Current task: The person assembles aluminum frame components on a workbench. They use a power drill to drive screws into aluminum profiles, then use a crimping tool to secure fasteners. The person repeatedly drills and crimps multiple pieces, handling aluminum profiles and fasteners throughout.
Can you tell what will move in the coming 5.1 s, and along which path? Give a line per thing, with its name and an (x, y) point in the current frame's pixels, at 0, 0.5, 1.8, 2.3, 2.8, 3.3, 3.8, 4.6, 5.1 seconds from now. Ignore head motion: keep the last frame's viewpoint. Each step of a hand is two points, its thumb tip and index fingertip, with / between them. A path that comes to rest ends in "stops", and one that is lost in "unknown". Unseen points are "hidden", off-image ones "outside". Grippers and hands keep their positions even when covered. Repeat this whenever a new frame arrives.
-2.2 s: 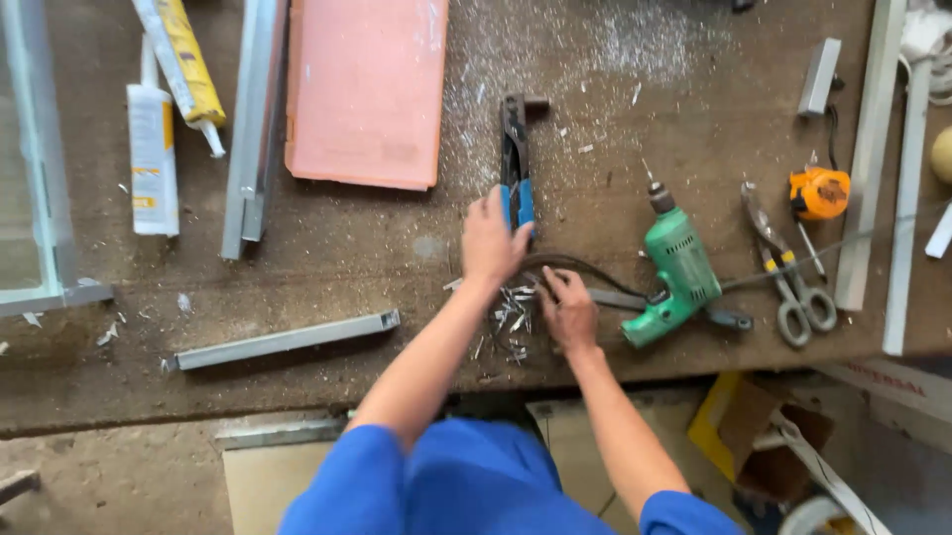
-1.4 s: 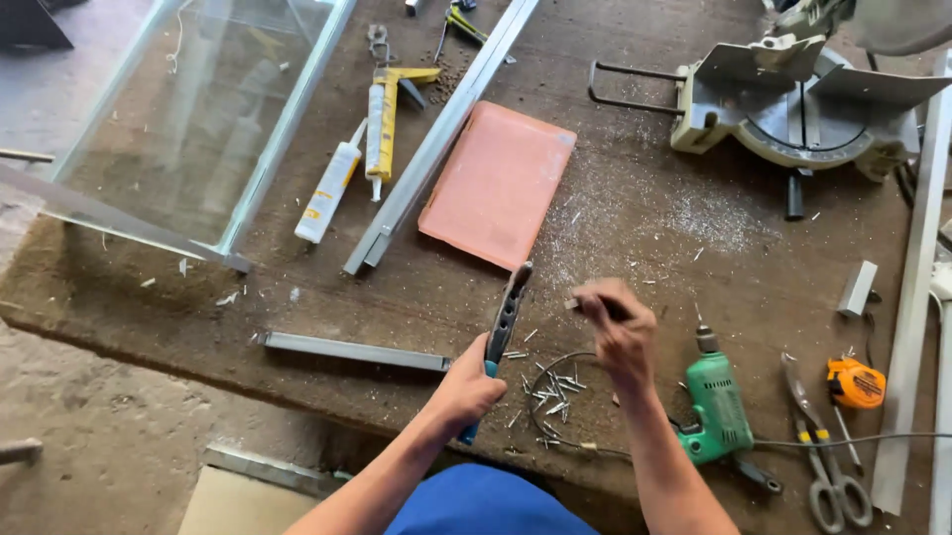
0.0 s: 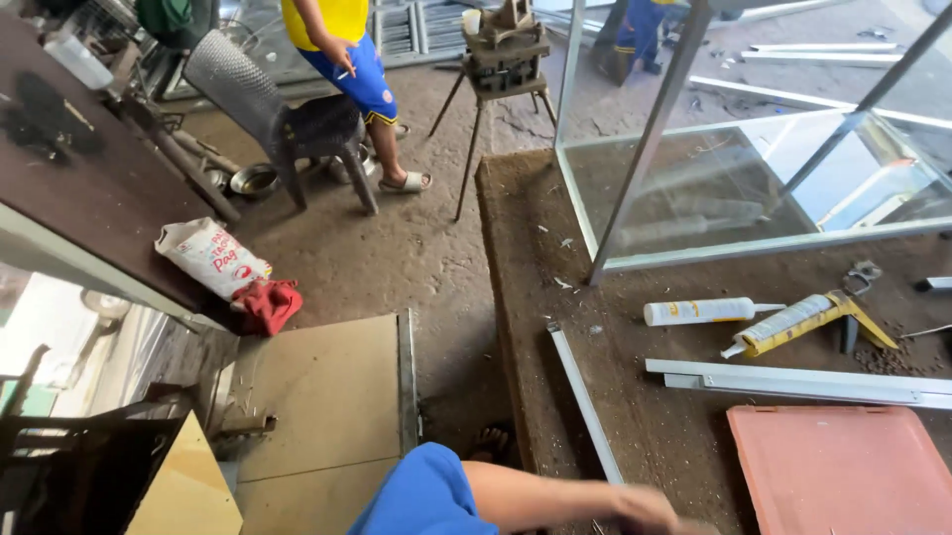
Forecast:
blue-handled rivet gun: outside outside (783, 511) (683, 446) (627, 374) (611, 351) (576, 339) (604, 455) (581, 366)
short aluminum profile: (586, 409) (620, 383) (652, 426) (596, 378) (548, 324) (533, 314) (498, 294) (448, 279) (489, 285)
left hand: (668, 526)/(667, 523) (652, 364)/(636, 337) (731, 447)/(712, 420) (632, 391)/(620, 373) (590, 328)/(584, 308) (574, 315)/(562, 301) (591, 266)/(623, 245) (514, 265)/(537, 263) (571, 253)/(597, 249)

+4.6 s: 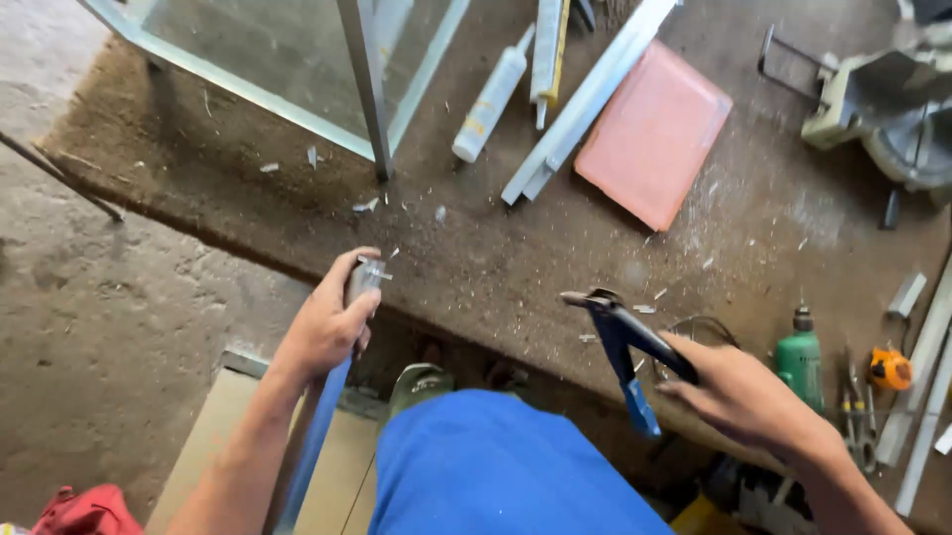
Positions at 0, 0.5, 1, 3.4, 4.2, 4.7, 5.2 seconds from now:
blue-handled rivet gun: (628, 349) (581, 335) (597, 330) hidden (475, 272) (602, 254) (612, 266)
short aluminum profile: (327, 386) (412, 367) (416, 370) (367, 327) (374, 313) (387, 301) (459, 258)
left hand: (372, 296)/(380, 259) (464, 260)/(465, 211) (480, 263)/(483, 213) (371, 246)/(369, 216) (417, 211)/(409, 164) (461, 164)/(457, 190) (527, 317)/(549, 259)
right hand: (664, 389)/(643, 344) (601, 392)/(592, 325) (620, 385)/(612, 317) unknown

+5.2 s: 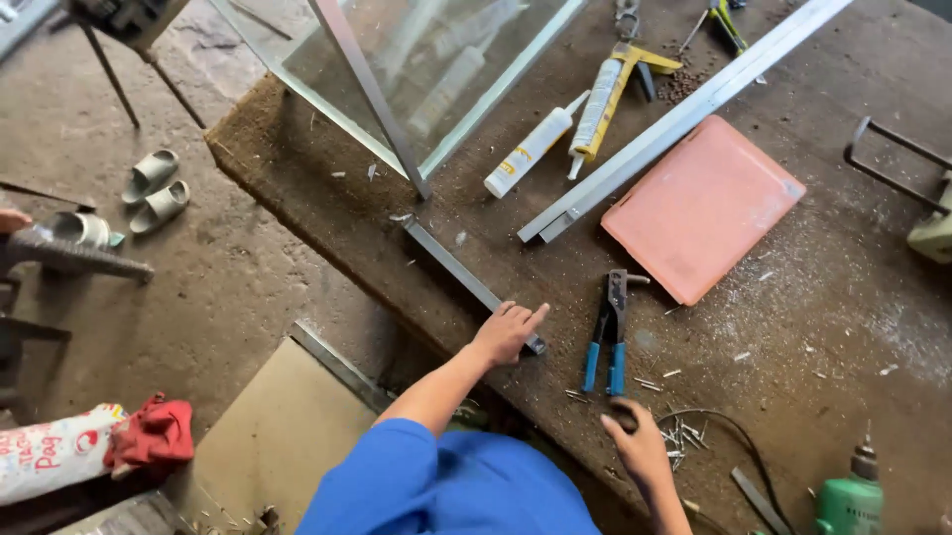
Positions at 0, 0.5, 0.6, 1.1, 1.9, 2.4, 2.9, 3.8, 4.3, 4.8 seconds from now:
short aluminum profile: (473, 285) (478, 282) (479, 284) (492, 272) (637, 151) (639, 130) hidden hidden hidden hidden
short aluminum profile: hidden hidden hidden hidden (720, 71) (726, 53) hidden hidden hidden hidden
green power drill: (851, 502) (851, 502) (851, 502) (851, 502) (851, 502) outside outside outside outside outside
pink plastic case: (704, 208) (704, 208) (704, 208) (704, 208) (704, 208) (688, 207) (699, 212) (748, 237) (843, 367) outside
left hand: (515, 356)/(547, 305) (484, 304)/(504, 289) (486, 302)/(501, 297) (503, 274)/(511, 256) (650, 176)/(636, 161) (646, 228)/(596, 192) (648, 258)/(676, 239) (699, 290)/(646, 249) unknown
right hand: (604, 414)/(610, 398) (647, 421)/(649, 410) (643, 416)/(647, 407) (580, 446)/(593, 438) outside outside outside outside outside outside

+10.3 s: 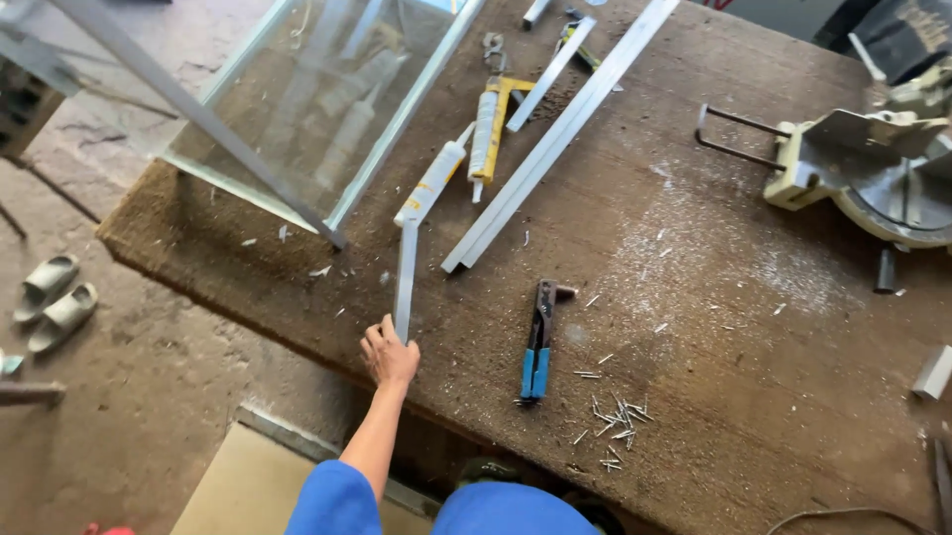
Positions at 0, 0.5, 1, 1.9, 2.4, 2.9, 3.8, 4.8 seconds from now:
blue-handled rivet gun: (540, 339) (540, 339) (540, 339) (540, 339) (540, 339) (540, 339) (553, 306) (559, 268)
short aluminum profile: (405, 290) (408, 294) (493, 304) (680, 474) outside outside (751, 454) (770, 420)
long mitered aluminum profile: (573, 131) (573, 131) (573, 131) (590, 136) (600, 186) (637, 439) (451, 352) (491, 326)
left hand: (411, 346)/(388, 319) (410, 345)/(395, 332) (510, 329)/(494, 328) (489, 251)/(483, 241) (512, 265)/(489, 279) (483, 421)/(482, 402) (554, 336)/(546, 284) (567, 371)/(584, 357)

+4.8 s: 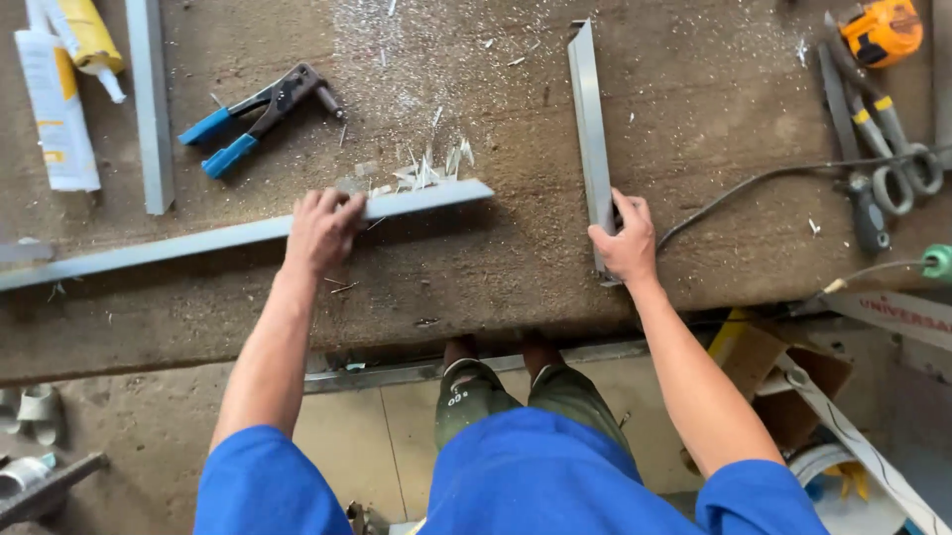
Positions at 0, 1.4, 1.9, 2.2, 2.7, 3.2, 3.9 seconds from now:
short aluminum profile: (593, 149) (569, 139) (569, 139) (563, 155) (576, 165) (560, 168) (562, 160)
long mitered aluminum profile: (238, 235) (348, 287) (364, 286) (473, 291) (465, 290) (473, 296) (463, 280)
green power drill: (937, 263) outside (863, 397) (792, 462) (568, 415) (583, 401) (566, 388)
left hand: (363, 227)/(367, 202) (454, 289)/(460, 266) (488, 294)/(478, 234) (567, 310)/(583, 244) (586, 303)/(597, 238) (561, 294)/(585, 243) (558, 281)/(575, 253)
right hand: (594, 229)/(611, 190) outside unknown

